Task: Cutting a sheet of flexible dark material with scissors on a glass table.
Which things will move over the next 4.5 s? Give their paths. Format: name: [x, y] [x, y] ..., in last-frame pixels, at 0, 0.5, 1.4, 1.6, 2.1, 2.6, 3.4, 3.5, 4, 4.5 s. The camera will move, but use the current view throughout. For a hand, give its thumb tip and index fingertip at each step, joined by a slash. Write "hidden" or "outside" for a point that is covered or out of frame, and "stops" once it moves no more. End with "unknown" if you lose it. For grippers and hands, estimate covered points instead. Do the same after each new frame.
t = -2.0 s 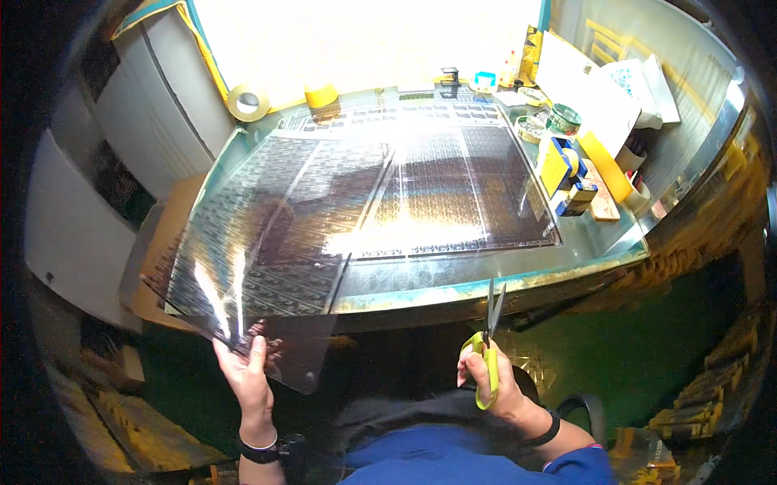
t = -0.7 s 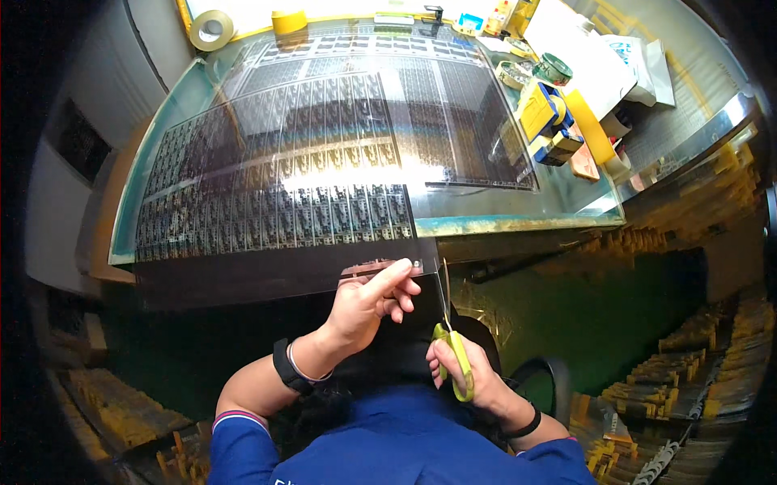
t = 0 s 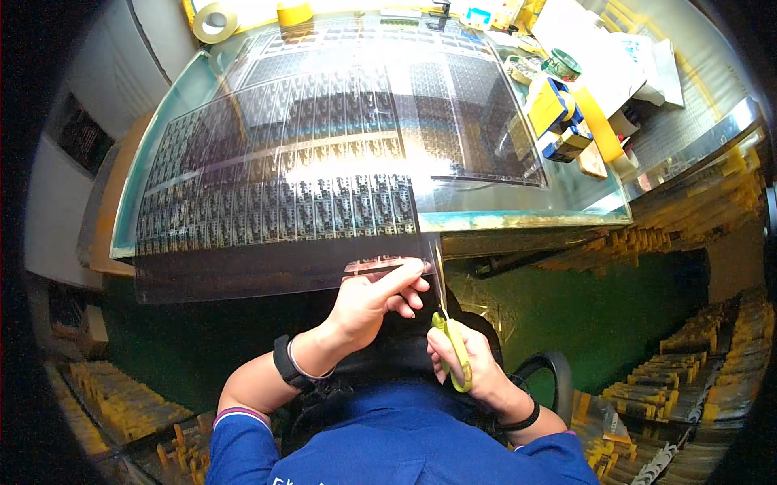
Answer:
yellow-green handled scissors: [446, 320] [443, 321] [440, 298] [432, 297] [434, 296] [431, 311] [432, 323] [430, 323] [433, 322] [440, 317]
left hand: [413, 269]/[423, 269] [417, 273]/[423, 273] [422, 259]/[426, 269] [436, 259]/[438, 266] [437, 270]/[436, 278] [418, 275]/[419, 280] [404, 271]/[410, 274] [403, 275]/[410, 277] [404, 287]/[413, 292] [415, 299]/[422, 305]
right hand: [430, 332]/[431, 348] [428, 337]/[432, 353] [431, 312]/[398, 316] [416, 312]/[389, 299] [415, 305]/[396, 283] [426, 326]/[409, 341] [413, 337]/[426, 359] [411, 338]/[425, 358] [413, 339]/[430, 355] [421, 333]/[433, 352]

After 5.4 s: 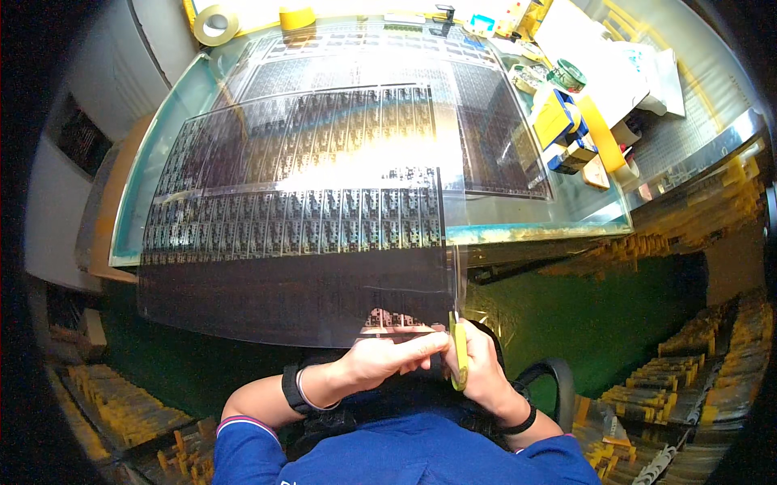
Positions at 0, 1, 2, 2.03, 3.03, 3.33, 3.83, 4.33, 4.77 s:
yellow-green handled scissors: [456, 316] [470, 306] [469, 316] [469, 316] [472, 314] [476, 305] [482, 296] [485, 285] [490, 277]
dark circuit-patterned film sheet: [299, 204] [315, 215] [314, 209] [314, 209] [317, 208] [322, 212] [326, 217] [328, 224] [334, 228]
left hand: [441, 339]/[445, 347] [454, 361]/[450, 375] [448, 351]/[451, 366] [448, 351]/[451, 366] [452, 351]/[454, 367] [456, 358]/[455, 372] [461, 369]/[456, 383] [458, 377]/[454, 391] [457, 386]/[450, 400]
right hand: [439, 338]/[443, 342] [457, 325]/[459, 334] [453, 336]/[454, 345] [453, 335]/[455, 345] [452, 336]/[457, 341] [458, 326]/[461, 334] [466, 311]/[467, 323] [468, 301]/[469, 314] [472, 297]/[468, 301]

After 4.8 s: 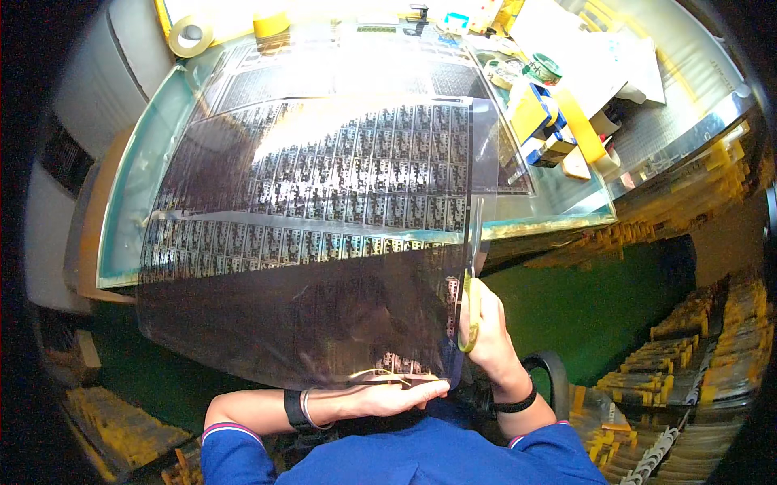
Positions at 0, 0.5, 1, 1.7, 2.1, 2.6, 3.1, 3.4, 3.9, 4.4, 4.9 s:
yellow-green handled scissors: [472, 276] [477, 264] [486, 255] [493, 242] [502, 234] [513, 224] [498, 237] [429, 314] [433, 312] [434, 308] [452, 309]
dark circuit-patterned film sheet: [313, 236] [316, 238] [319, 245] [322, 250] [324, 252] [328, 253] [312, 195] [275, 195] [279, 190] [282, 201] [273, 195]
left hand: [448, 387]/[442, 401] [445, 396]/[438, 407] [444, 405]/[439, 415] [446, 411]/[440, 418] [443, 416]/[436, 418] [438, 414]/[421, 423] [290, 378]/[295, 386] [244, 313]/[262, 313] [412, 272]/[418, 282] [422, 285]/[428, 298] [391, 306]/[398, 305]
right hand: [456, 297]/[452, 302] [460, 287]/[463, 293] [466, 279]/[463, 273] [477, 264]/[477, 270] [482, 254]/[481, 263] [494, 250]/[492, 255] [478, 251]/[473, 272] [405, 327]/[410, 345] [416, 330]/[401, 342] [418, 317]/[395, 327] [448, 319]/[428, 343]

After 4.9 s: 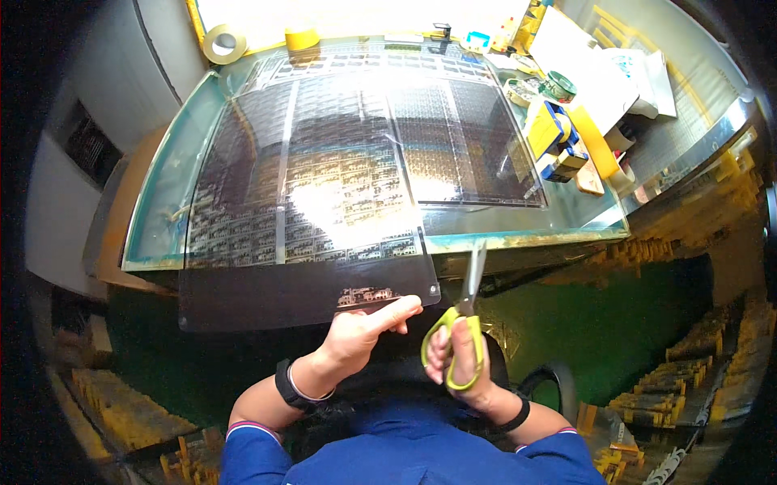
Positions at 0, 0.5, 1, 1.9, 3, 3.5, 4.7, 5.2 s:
yellow-green handled scissors: [466, 312] [489, 284] [501, 287] [537, 198] [504, 185] [489, 185] [542, 251] [541, 230]
dark circuit-patterned film sheet: [303, 200] [241, 175] [320, 133] [459, 139] stops
dark circuit-patterned film sheet: hidden hidden [126, 216] [126, 216] [140, 230] [103, 172] [319, 194] [291, 181]
left hand: [409, 304]/[416, 305] [201, 304]/[187, 286] [191, 224]/[190, 196] [166, 228]/[156, 208] [146, 291]/[146, 293] [101, 225]/[97, 213] [219, 258]/[233, 274] [203, 277]/[219, 284]
right hand: [462, 320]/[442, 343] [473, 296]/[459, 304] [478, 301]/[470, 301] [518, 206]/[499, 200] [469, 188]/[469, 210] [469, 187]/[466, 196] [496, 264]/[508, 263] [489, 253]/[505, 247]

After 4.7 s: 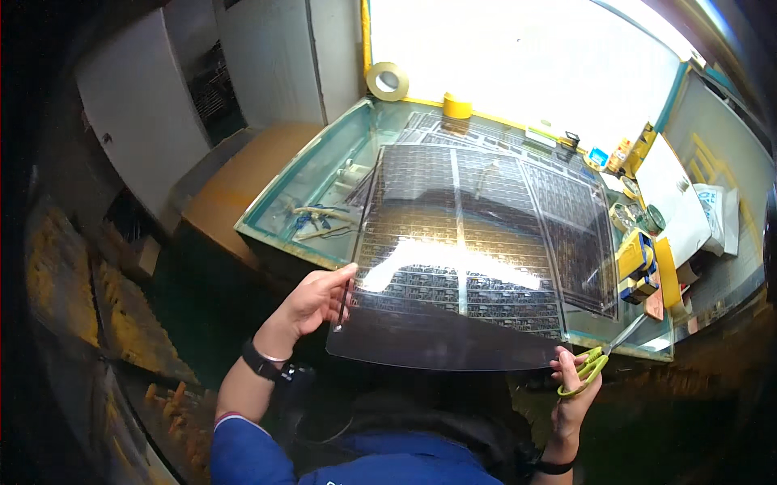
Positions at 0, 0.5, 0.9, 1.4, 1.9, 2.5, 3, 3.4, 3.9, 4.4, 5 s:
yellow-green handled scissors: [603, 353] [610, 334] [566, 367] [506, 399] [510, 393] [509, 393] [509, 396] [507, 395] [511, 373] [511, 374] [507, 391]
dark circuit-patterned film sheet: [455, 255] [445, 237] [419, 228] [433, 242] [438, 245] [439, 246] [437, 247] [430, 252] [435, 258] [439, 262] [439, 250]
left hand: [352, 268]/[357, 286] [342, 277]/[350, 289] [441, 316]/[452, 327] [492, 337]/[498, 341] [507, 338]/[512, 343] [507, 339]/[513, 344] [507, 346]/[510, 349] [503, 348]/[506, 352] [519, 349]/[517, 351] [523, 353]/[522, 358] [506, 358]/[505, 359]
right hand: [568, 354]/[575, 356] [569, 342]/[581, 341] [549, 372]/[535, 373] [493, 409]/[486, 423] [496, 400]/[489, 416] [496, 401]/[489, 417] [494, 401]/[490, 420] [493, 402]/[494, 422] [500, 380]/[480, 373] [501, 374]/[487, 356] [497, 397]/[481, 412]

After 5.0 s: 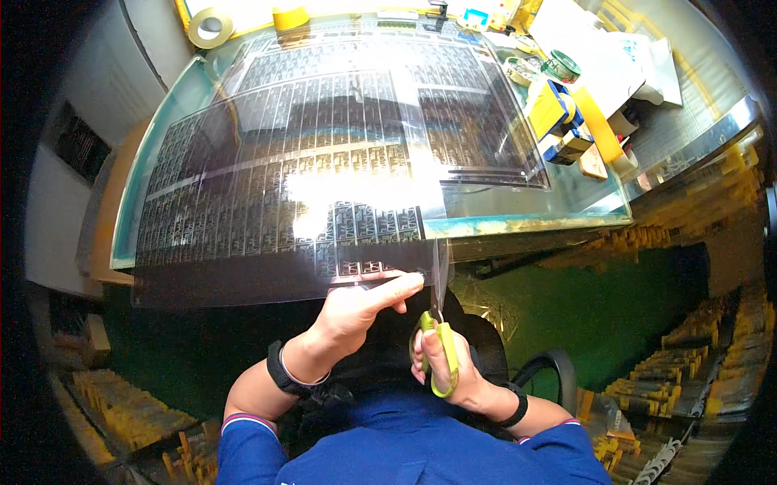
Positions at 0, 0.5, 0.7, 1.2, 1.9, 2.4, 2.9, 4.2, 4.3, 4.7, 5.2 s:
yellow-green handled scissors: [437, 318] [441, 324] [439, 324] [437, 327] [443, 321] [450, 315] [455, 311] [463, 285] [463, 282] [463, 275] [469, 265]
dark circuit-patterned film sheet: [279, 182] [280, 180] [278, 181] [276, 186] [283, 192] [292, 201] [296, 205] [302, 221] [302, 221] [306, 225] [310, 228]
left hand: [413, 283]/[416, 281] [409, 288]/[414, 284] [411, 285]/[416, 287] [415, 291]/[423, 301] [427, 308]/[431, 324] [437, 323]/[441, 336] [443, 336]/[449, 345] [452, 359]/[450, 376] [452, 361]/[450, 377] [449, 368]/[449, 382] [449, 381]/[448, 393]
right hand: [425, 334]/[418, 351] [421, 338]/[434, 358] [419, 337]/[434, 358] [417, 339]/[434, 354] [425, 334]/[436, 348] [434, 338]/[433, 342] [441, 337]/[440, 341] [447, 313]/[452, 319] [447, 310]/[453, 317] [448, 299]/[452, 307] [454, 288]/[448, 289]

